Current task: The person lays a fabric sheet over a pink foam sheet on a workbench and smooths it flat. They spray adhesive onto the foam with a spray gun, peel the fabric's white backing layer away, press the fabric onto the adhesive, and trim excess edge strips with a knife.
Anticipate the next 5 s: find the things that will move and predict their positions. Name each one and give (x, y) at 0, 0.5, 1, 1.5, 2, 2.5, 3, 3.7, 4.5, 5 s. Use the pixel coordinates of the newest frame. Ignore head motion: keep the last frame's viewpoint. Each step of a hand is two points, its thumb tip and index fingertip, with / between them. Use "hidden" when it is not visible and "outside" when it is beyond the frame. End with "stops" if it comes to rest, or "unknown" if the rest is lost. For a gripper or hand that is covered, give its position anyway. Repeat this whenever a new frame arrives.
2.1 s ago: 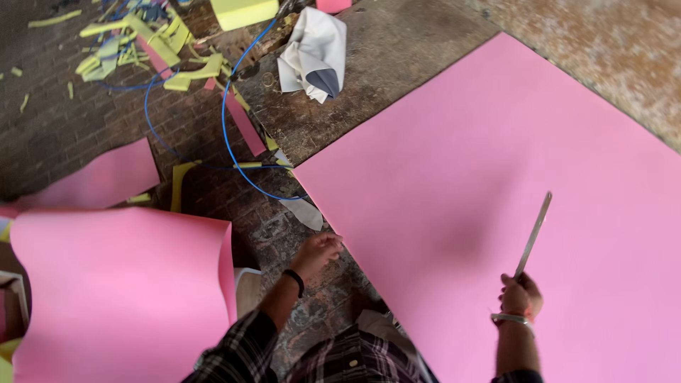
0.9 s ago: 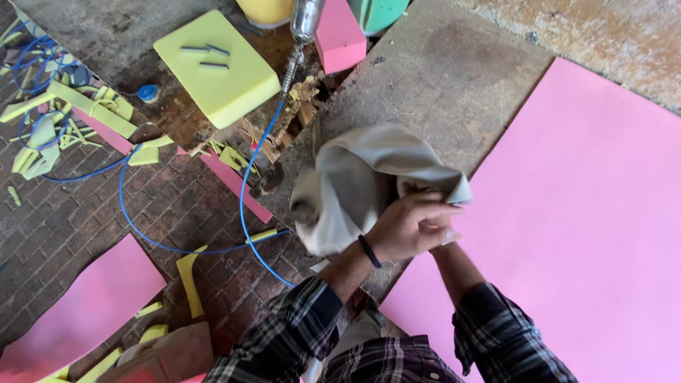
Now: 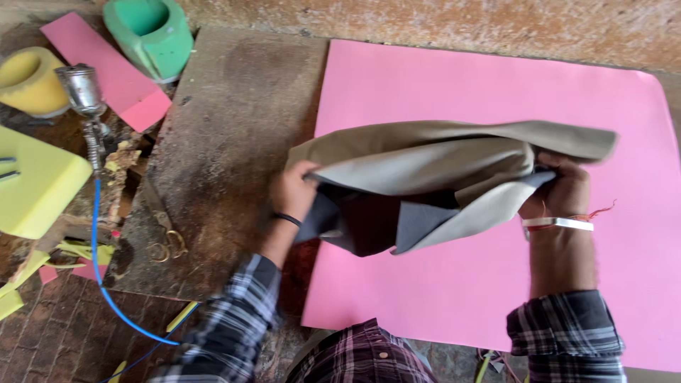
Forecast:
cream fabric sheet with dark grey reverse: (431, 176) (390, 202) (394, 205) (388, 201) outside (447, 166) (432, 178) (410, 170) (420, 172) (465, 208)
long steel ruler blade: (518, 190) (518, 190) (518, 190) (518, 190) (518, 190) hidden hidden (515, 210) (643, 266) (643, 266)
left hand: (313, 180)/(315, 167) (356, 238)/(355, 225) (288, 225)/(282, 230) (294, 170)/(288, 175) outside (284, 221)/(286, 221) (326, 237)/(320, 238) (326, 241)/(322, 243) (315, 226)/(311, 232) (283, 235)/(285, 228)
right hand: (547, 149)/(541, 138) (454, 218)/(477, 211) (466, 221)/(487, 223) (478, 191)/(478, 196) outside (600, 264)/(604, 249) (520, 243)/(545, 237) (508, 223)/(518, 223) (463, 263)/(472, 245) (624, 296)/(638, 294)

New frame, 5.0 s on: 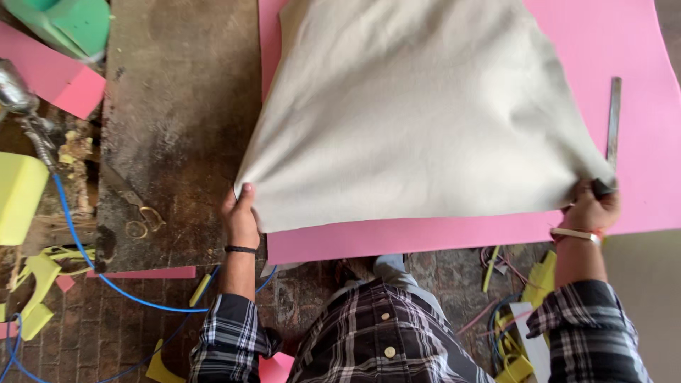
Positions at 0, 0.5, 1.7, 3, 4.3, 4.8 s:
cream fabric sheet with dark grey reverse: (415, 112) (391, 140) (391, 152) (398, 144) (401, 110) (386, 108)
left hand: (247, 182)/(250, 177) (274, 215)/(270, 227) (268, 224)/(263, 228) (298, 225)/(287, 204) (284, 88)/(268, 80) (275, 62)/(271, 63)
right hand: (588, 166)/(600, 161) (517, 202)/(534, 207) (517, 221)/(538, 218) (545, 227)/(546, 230) (486, 121)/(510, 118) (484, 118)/(505, 117)

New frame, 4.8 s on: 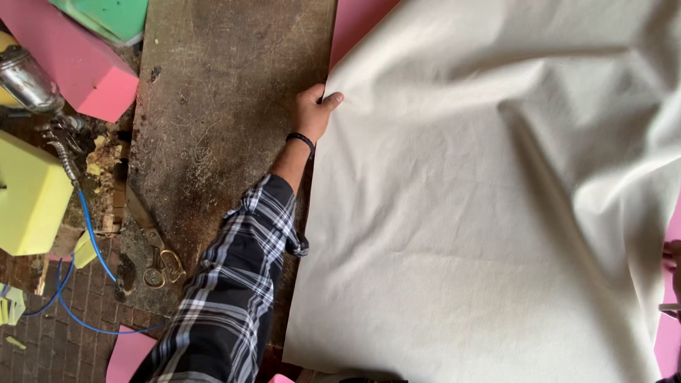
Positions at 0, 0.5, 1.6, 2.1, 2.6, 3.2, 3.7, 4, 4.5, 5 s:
cream fabric sheet with dark grey reverse: (484, 181) (493, 193) (471, 193) (469, 214) (498, 237) (485, 178) (504, 157) (494, 136) (480, 134) (470, 138)
left hand: (346, 92)/(340, 90) (343, 98)/(334, 96) (656, 329)/outside (621, 353)/(648, 317) (380, 307)/(362, 273) (348, 305)/(339, 288) (389, 157)/(379, 118) (385, 115)/(369, 74) stops
right hand: (626, 223)/(661, 228) (677, 206)/outside (655, 348)/(678, 353) (670, 361)/(676, 367) outside (337, 239)/(334, 200) (429, 96)/(431, 87) (433, 0)/outside outside (465, 64)/(453, 44)

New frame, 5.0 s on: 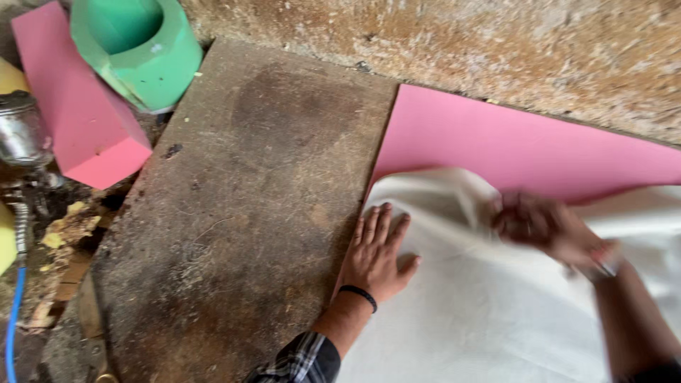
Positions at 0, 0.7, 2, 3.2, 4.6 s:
cream fabric sheet with dark grey reverse: (511, 309) (525, 334) (485, 248) (512, 302) (499, 278)
left hand: (416, 258)/(403, 212) (394, 230)/(390, 201) (377, 190)/(374, 188) (476, 226)/(466, 181) (496, 152)/(477, 114)
right hand: (506, 228)/(492, 203) (440, 300)/(436, 262) (435, 94)/(438, 86) outside (674, 187)/outside

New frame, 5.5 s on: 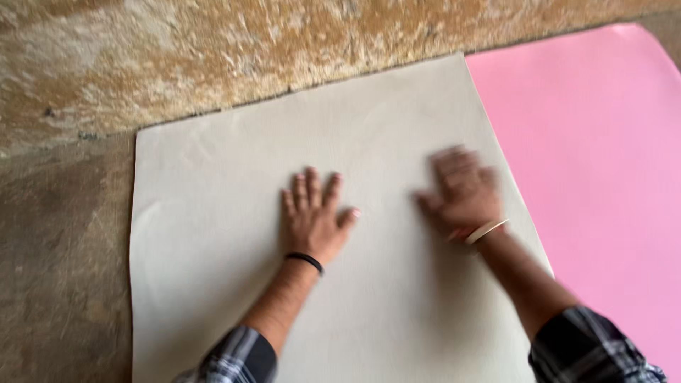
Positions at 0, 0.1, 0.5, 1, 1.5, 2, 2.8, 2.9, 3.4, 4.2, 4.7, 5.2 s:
cream fabric sheet with dark grey reverse: (335, 255) (322, 254) (328, 293) (372, 335) (352, 276) (319, 249) (358, 248) (360, 272) (290, 272) stops
long steel ruler blade: hidden outside outside outside outside outside outside outside outside (496, 169) (445, 110) (448, 120)
left hand: (348, 208)/(327, 172) (385, 252)/(367, 210) outside/(455, 347) outside outside (242, 350)/(221, 321) (201, 328)/(158, 306) (203, 328)/(160, 306) (391, 352)/(370, 304) (470, 218)/(449, 181) (473, 222)/(450, 185) (477, 220)/(451, 186)
right hand: (420, 190)/(444, 153) (437, 197)/(473, 162) (495, 353)/(555, 321) outside outside/(362, 329) (152, 372)/(161, 334) (256, 326)/(251, 280) (334, 333)/(338, 284) outside (516, 233)/(523, 214) (459, 158)/(460, 141) (462, 161)/(460, 143)

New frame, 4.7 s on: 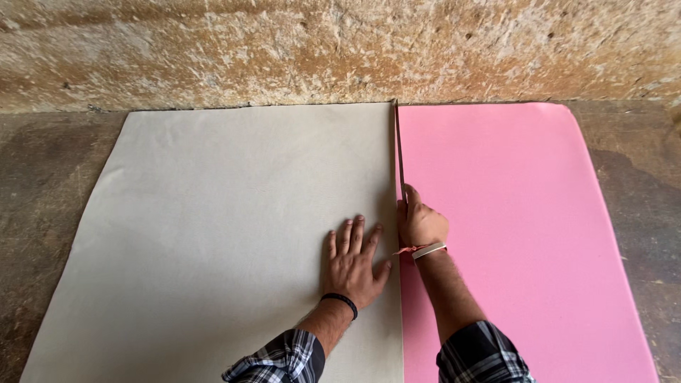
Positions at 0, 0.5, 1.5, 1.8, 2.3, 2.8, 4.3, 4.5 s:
long steel ruler blade: (400, 157) (400, 167) (403, 224) (405, 269) (406, 336) outside outside outside
large pink foam sheet: (511, 234) (511, 234) (511, 234) (511, 234) (511, 234) (511, 234) (597, 353) (622, 346)
left hand: (387, 262)/(376, 223) (391, 262)/(378, 225) (390, 260)/(381, 222) (393, 256)/(384, 219) (384, 344)/(380, 303) outside outside outside
right hand: (401, 202)/(407, 188) (401, 206)/(406, 189) (409, 286)/(411, 267) (409, 337)/(412, 314) outside outside outside outside

